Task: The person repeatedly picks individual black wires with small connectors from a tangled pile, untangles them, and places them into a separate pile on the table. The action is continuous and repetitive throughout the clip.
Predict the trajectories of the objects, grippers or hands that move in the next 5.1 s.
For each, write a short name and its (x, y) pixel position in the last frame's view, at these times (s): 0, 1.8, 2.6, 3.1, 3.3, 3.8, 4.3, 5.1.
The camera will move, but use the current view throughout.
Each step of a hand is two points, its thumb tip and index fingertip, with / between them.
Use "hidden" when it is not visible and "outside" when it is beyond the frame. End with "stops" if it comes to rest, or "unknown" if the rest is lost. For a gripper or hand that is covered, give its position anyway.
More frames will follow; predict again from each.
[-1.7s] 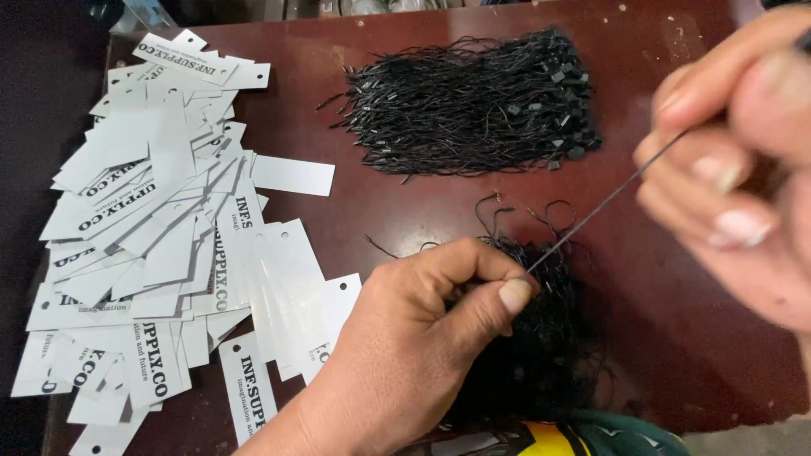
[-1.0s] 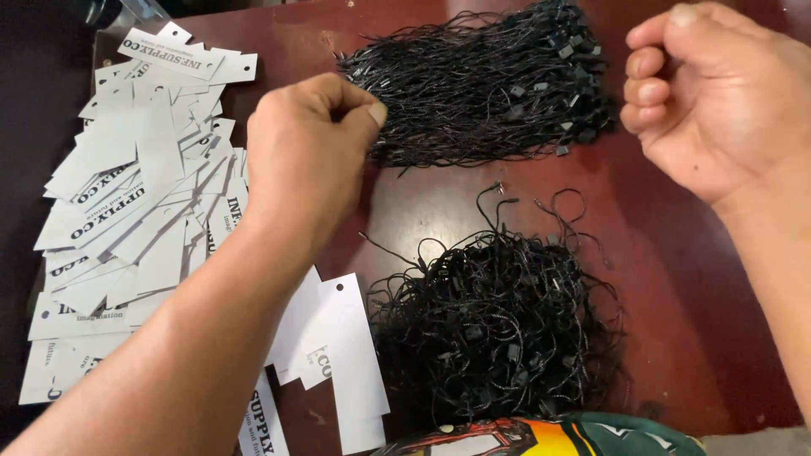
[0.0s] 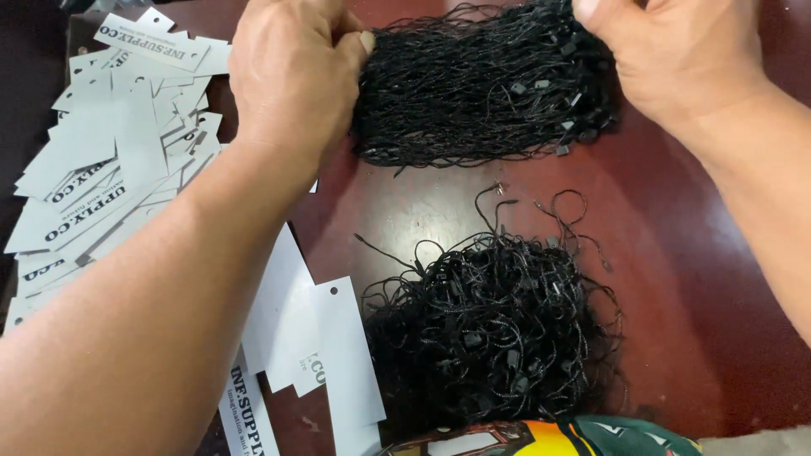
tangled pile of black wires: (482, 329) (482, 329) (482, 329) (482, 329) (482, 329) (484, 295) (469, 256) (464, 255)
black wire with connector: hidden hidden hidden hidden hidden (589, 237) (579, 300) (567, 282)
left hand: (359, 37)/(355, 43) (341, 48)/(336, 53) (331, 62)/(335, 54) (447, 269)/(441, 249) (475, 303)/(454, 255) (422, 246)/(411, 213) (473, 284)/(483, 256) (543, 320)/(554, 221)
right hand: outside/(640, 17) (575, 9)/(568, 10) outside (571, 250)/(561, 237) (563, 250)/(545, 242) (635, 249)/(627, 237) (609, 314)/(599, 307) (591, 285)/(568, 271)

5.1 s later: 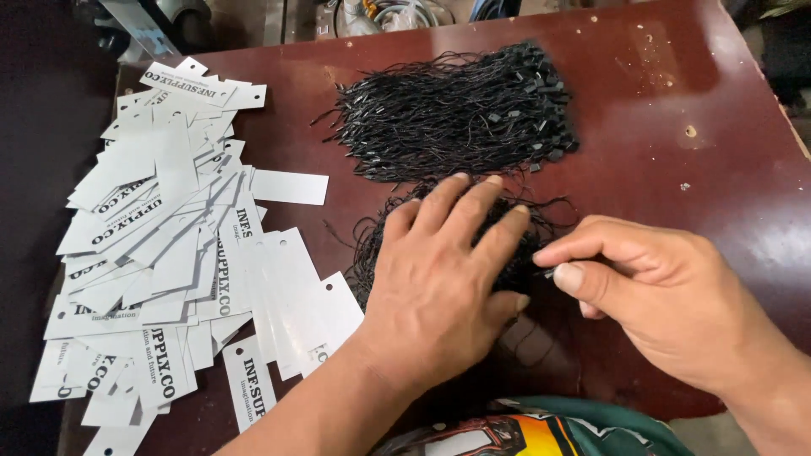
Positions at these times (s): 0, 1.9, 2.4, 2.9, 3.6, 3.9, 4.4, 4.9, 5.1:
tangled pile of black wires: (450, 253) (444, 275) stops
black wire with connector: (539, 272) (579, 220) (470, 74) (456, 76) hidden hidden hidden hidden hidden
left hand: (519, 306)/(521, 215) (532, 282)/(528, 301) (357, 92)/(362, 114) (356, 92)/(362, 94) (456, 276)/(457, 266) (453, 282)/(453, 274) (571, 326)/(545, 221) (501, 279)/(512, 282) (530, 302)/(530, 307)
right hand: (558, 274)/(539, 263) (669, 160)/(696, 197) (594, 64)/(600, 78) unknown

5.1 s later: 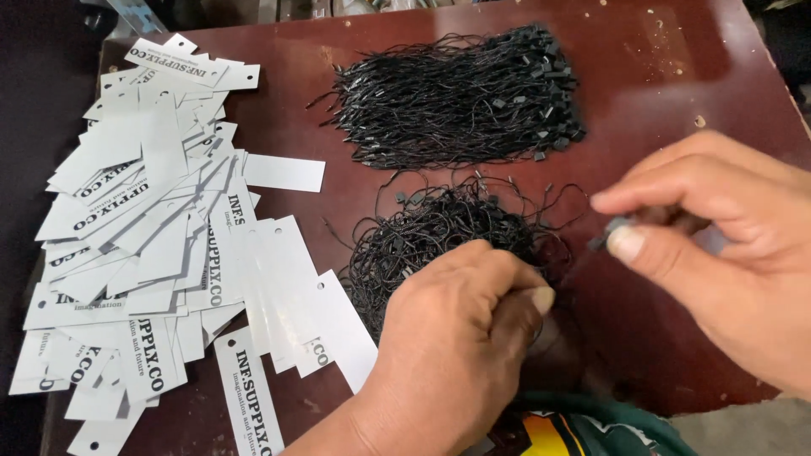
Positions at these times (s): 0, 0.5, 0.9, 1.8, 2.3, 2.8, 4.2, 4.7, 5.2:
black wire with connector: (573, 266) (624, 243) (546, 197) (461, 70) hidden hidden hidden hidden hidden
black wire with connector: hidden hidden (588, 224) (588, 224) (586, 204) (565, 244) (543, 166) (489, 135) (469, 61)
left hand: (541, 294)/(540, 299) (582, 249)/(584, 269) (428, 230)/(422, 259) (358, 87)/(353, 95) (396, 169)/(394, 149) (542, 306)/(544, 195) (411, 211)/(403, 187) (363, 144)/(392, 167) (328, 71)/(321, 70)
right hand: (619, 240)/(616, 193) (656, 267)/(619, 263) (684, 159)/(657, 132) unknown

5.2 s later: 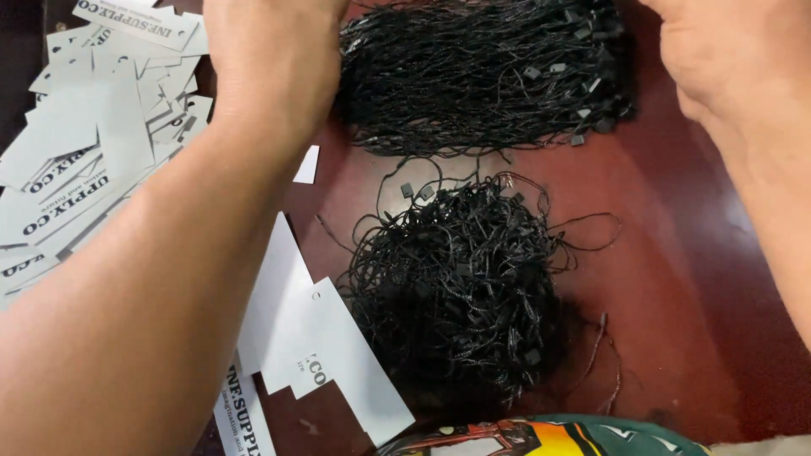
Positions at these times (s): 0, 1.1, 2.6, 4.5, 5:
black wire with connector: hidden hidden (643, 204) outside (728, 298)
left hand: (317, 25)/(307, 25) (487, 311)/(498, 266) (488, 329)/(499, 280) (599, 332)/(595, 320) (542, 300)/(549, 326)
right hand: (650, 3)/(657, 12) (587, 253)/(575, 249) (796, 142)/(783, 125) outside outside

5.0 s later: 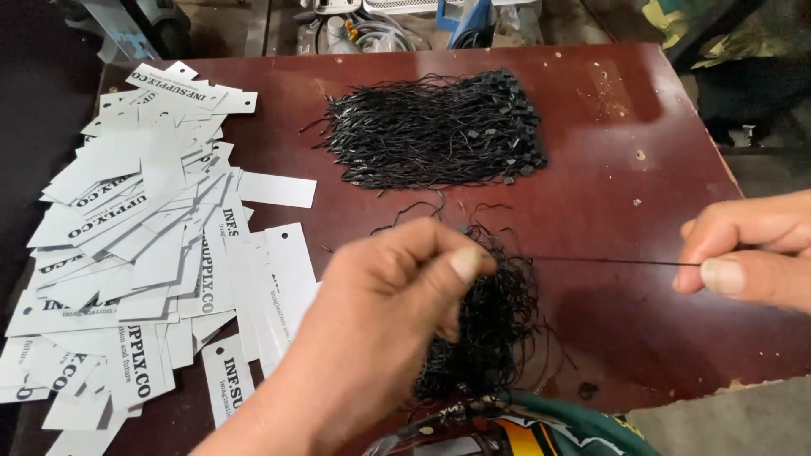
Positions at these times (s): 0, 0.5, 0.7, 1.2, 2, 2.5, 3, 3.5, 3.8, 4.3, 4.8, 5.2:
black wire with connector: (596, 261) (457, 133) (460, 134) (445, 107) (437, 111) (443, 109) (452, 103) (446, 107) (438, 105) hidden hidden hidden
left hand: (477, 254)/(483, 274) (356, 140)/(357, 165) (352, 153)/(361, 166) (344, 109)/(346, 112) (340, 115)/(342, 118) (347, 111)/(347, 117) (346, 111)/(344, 122) (344, 114)/(343, 127) (330, 116)/(332, 128) (310, 126)/(312, 104) (408, 223)/(410, 215) (419, 213)/(409, 219)
right hand: (703, 271)/(682, 292) (574, 130)/(548, 121) (564, 127)/(558, 112) (546, 102)/(552, 92) (530, 106)/(531, 95) (534, 103)/(538, 93) (550, 98)/(552, 87) (540, 101)/(540, 93) (527, 99)/(531, 90) (557, 115)/(552, 100) (546, 165)/(542, 152) (488, 209)/(472, 180)

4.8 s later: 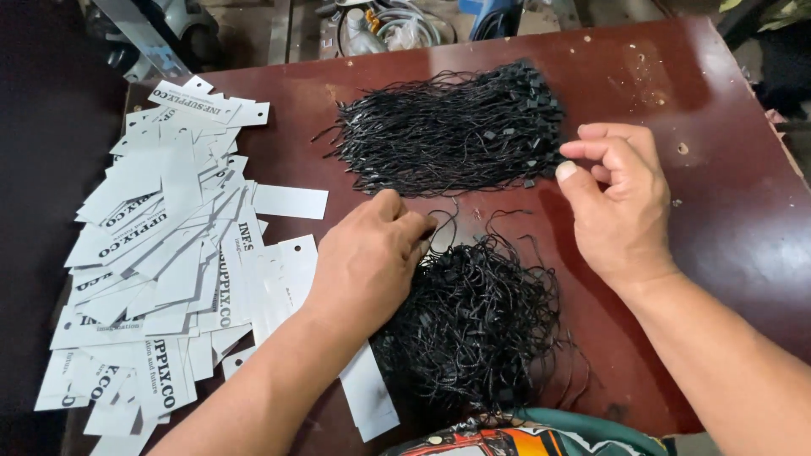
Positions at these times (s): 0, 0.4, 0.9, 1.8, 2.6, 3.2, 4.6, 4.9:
black wire with connector: (444, 214) (453, 216) (511, 167) (469, 88) hidden hidden hidden hidden
black wire with connector: hidden hidden hidden hidden hidden (440, 260) (509, 151) (472, 105)
left hand: (423, 234)/(426, 226) (430, 230)/(420, 237) (469, 209)/(465, 230) (359, 106)/(363, 121) (362, 175)/(367, 155) (421, 258)/(427, 258) (396, 204)/(407, 221) (365, 124)/(365, 141)
right hand: (570, 170)/(566, 156) (503, 225)/(486, 194) (564, 123)/(547, 146) (571, 65)/(585, 67) (551, 130)/(541, 112) (455, 268)/(447, 269) (623, 97)/(617, 92) (575, 86)/(579, 87)

